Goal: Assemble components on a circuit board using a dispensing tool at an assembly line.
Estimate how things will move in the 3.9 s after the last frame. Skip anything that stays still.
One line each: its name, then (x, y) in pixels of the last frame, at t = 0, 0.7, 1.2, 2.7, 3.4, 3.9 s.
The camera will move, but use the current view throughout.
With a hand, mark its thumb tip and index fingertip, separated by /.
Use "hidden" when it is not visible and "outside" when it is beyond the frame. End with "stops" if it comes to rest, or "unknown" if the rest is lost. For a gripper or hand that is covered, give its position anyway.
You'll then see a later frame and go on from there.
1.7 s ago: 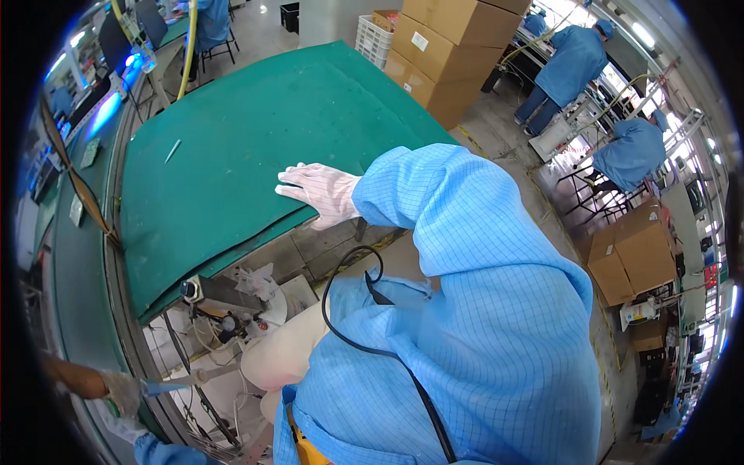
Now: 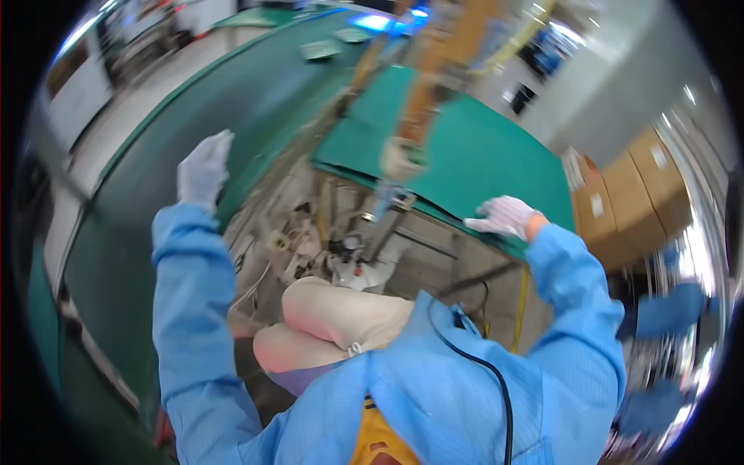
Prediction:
beige and green circuit board: (319, 50) (319, 50) (312, 54) (247, 413) outside outside
glue dispenser with blue nozzle: (413, 128) (413, 128) (413, 128) (389, 131) (283, 132) (277, 139)
left hand: (226, 140)/(227, 136) (202, 145)/(197, 145) (176, 158)/(174, 162) (251, 428)/(224, 406) outside outside
right hand: (472, 229)/(485, 214) (317, 78)/(315, 49) (324, 61)/(320, 57) (390, 75)/(303, 72) (280, 77)/(230, 86) (275, 77)/(229, 80)

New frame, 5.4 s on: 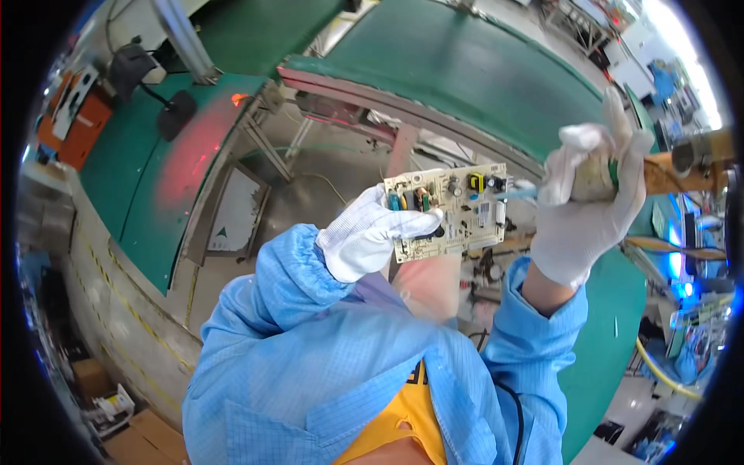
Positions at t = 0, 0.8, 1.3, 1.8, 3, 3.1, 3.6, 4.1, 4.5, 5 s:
beige and green circuit board: (446, 212) (467, 238) (456, 235) (453, 238) (445, 235) (444, 235) (437, 225) (437, 217) (434, 222) (399, 173)
glue dispenser with blue nozzle: (634, 174) (625, 185) (637, 189) (629, 185) (626, 193) (625, 194) (633, 200) (635, 203) (642, 205) (655, 259)
left hand: (431, 215)/(445, 192) (460, 239)/(470, 227) (452, 233)/(459, 228) (431, 222)/(446, 220) (424, 218)/(441, 211) (423, 217)/(441, 212) (412, 204)/(432, 204) (392, 192)/(426, 182) (391, 197)/(418, 194) (382, 176)/(399, 163)
right hand: (649, 155)/(600, 91) (644, 175)/(591, 110) (653, 182)/(603, 109) (650, 180)/(596, 109) (651, 178)/(595, 124) (651, 180)/(596, 123) (661, 200)/(603, 146) (646, 177)/(598, 126) (665, 205)/(625, 147) (647, 185)/(611, 154)

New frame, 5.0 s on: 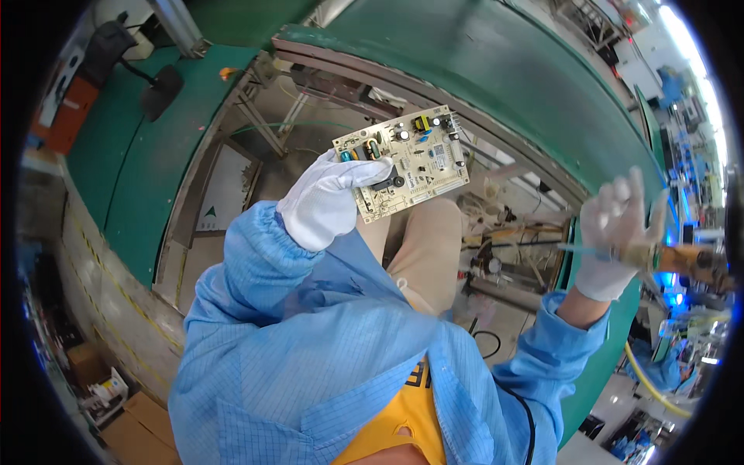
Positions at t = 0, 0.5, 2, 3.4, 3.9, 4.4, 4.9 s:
beige and green circuit board: (402, 163) outside (224, 8) stops
beige and green circuit board: hidden (651, 221) (651, 221) (648, 203) (611, 138) (571, 106) (483, 50)
left hand: (382, 164)/(401, 150) outside (511, 104)/(512, 80) (500, 98)/(503, 79) (539, 110)/(568, 80) (528, 82)/(553, 59) (463, 28)/(467, 31)
right hand: (662, 201)/(629, 162) (580, 185)/(591, 176) (582, 177)/(587, 182) (637, 182)/(642, 181) (576, 119)/(586, 112) (599, 121)/(604, 104) (643, 230)/(626, 209)

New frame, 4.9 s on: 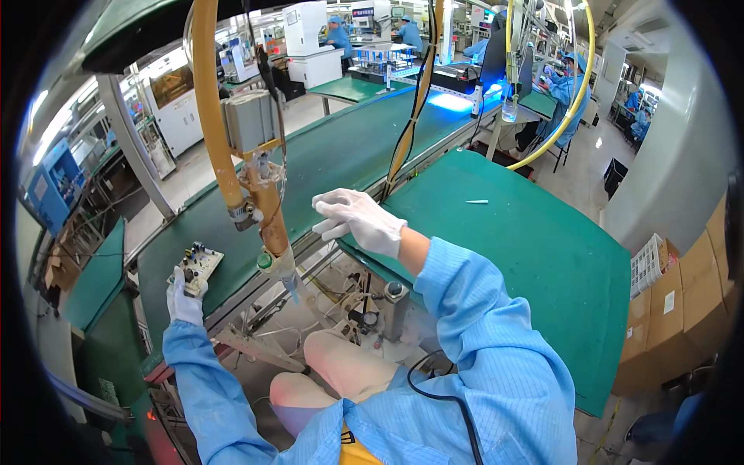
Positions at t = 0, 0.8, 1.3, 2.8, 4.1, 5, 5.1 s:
beige and green circuit board: (198, 269) (181, 392) outside (171, 433) (269, 350) (257, 362) (258, 363)
glue dispenser with blue nozzle: (274, 230) (278, 242) (275, 219) (273, 232) (230, 250) (240, 270) (244, 266)
left hand: (181, 271)/(186, 266) (210, 390)/(202, 367) outside/(164, 454) (193, 407)/(184, 387) (246, 361)/(255, 347) (278, 360)/(277, 338) (278, 361)/(280, 337)
right hand: (321, 205)/(318, 206) (270, 223)/(260, 204) (273, 206)/(249, 199) (260, 218)/(240, 220) (210, 261)/(217, 273) (232, 251)/(209, 254) (229, 252)/(210, 259)

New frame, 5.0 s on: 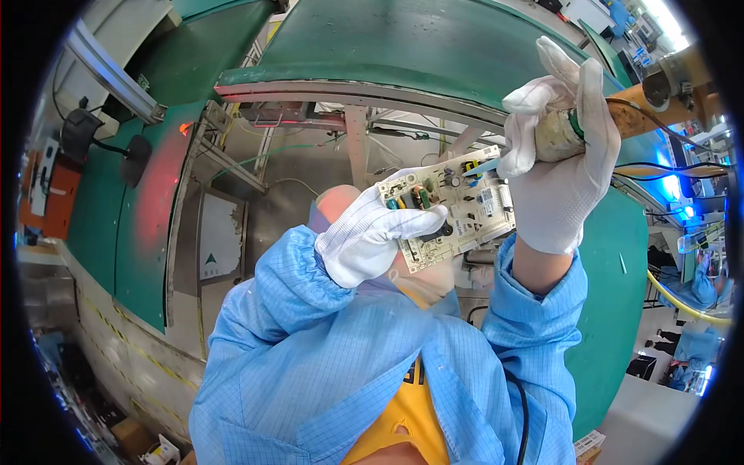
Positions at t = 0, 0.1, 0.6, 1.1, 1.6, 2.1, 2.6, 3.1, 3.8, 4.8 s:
beige and green circuit board: (449, 208) (452, 212) (454, 215) (435, 212) (442, 221) (441, 222) (432, 215) (432, 216) (417, 203) (392, 190)
glue dispenser with blue nozzle: (595, 122) (595, 122) (597, 129) (598, 126) (595, 127) (592, 128) (601, 132) (599, 133) (607, 145) (633, 151)
left hand: (439, 214)/(445, 184) (445, 219)/(454, 187) (448, 224)/(455, 185) (416, 213)/(432, 195) (421, 218)/(439, 199) (418, 215)/(436, 195) (404, 208)/(421, 195) (404, 206)/(422, 195) (380, 189)/(405, 179) (373, 196)/(389, 180)
right hand: (609, 98)/(545, 47) (598, 90)/(531, 50) (602, 113)/(540, 59) (529, 110)/(568, 48) (530, 108)/(558, 54) (601, 103)/(539, 62) (617, 113)/(556, 69) (590, 117)/(547, 66) (611, 115)/(542, 74) (674, 192)/(618, 114)

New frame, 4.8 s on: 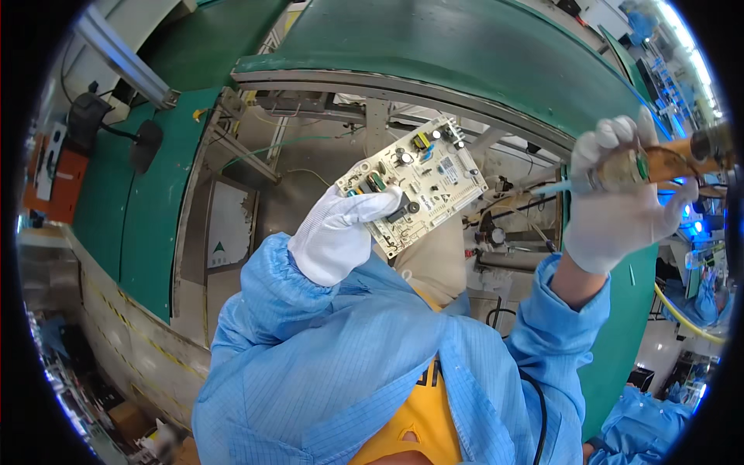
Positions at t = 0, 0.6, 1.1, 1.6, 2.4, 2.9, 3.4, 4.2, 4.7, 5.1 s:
beige and green circuit board: (412, 186) (361, 129) (202, 45) hidden hidden hidden hidden hidden hidden hidden
glue dispenser with blue nozzle: (657, 164) (560, 89) stops
left hand: (392, 191)/(409, 175) (336, 153)/(354, 121) (201, 41)/(201, 33) (196, 60)/(194, 49) (409, 34)/(408, 9) (434, 28)/(426, 21) (385, 18)/(396, 8) (419, 18)/(411, 2) (420, 27)/(416, 10) (416, 26)/(414, 11)
right hand: (692, 208)/(646, 126) (584, 206)/(599, 185) (564, 208)/(581, 203) (552, 213)/(569, 208) (565, 200)/(575, 196) (572, 195)/(576, 191) (576, 194)/(580, 190) stops

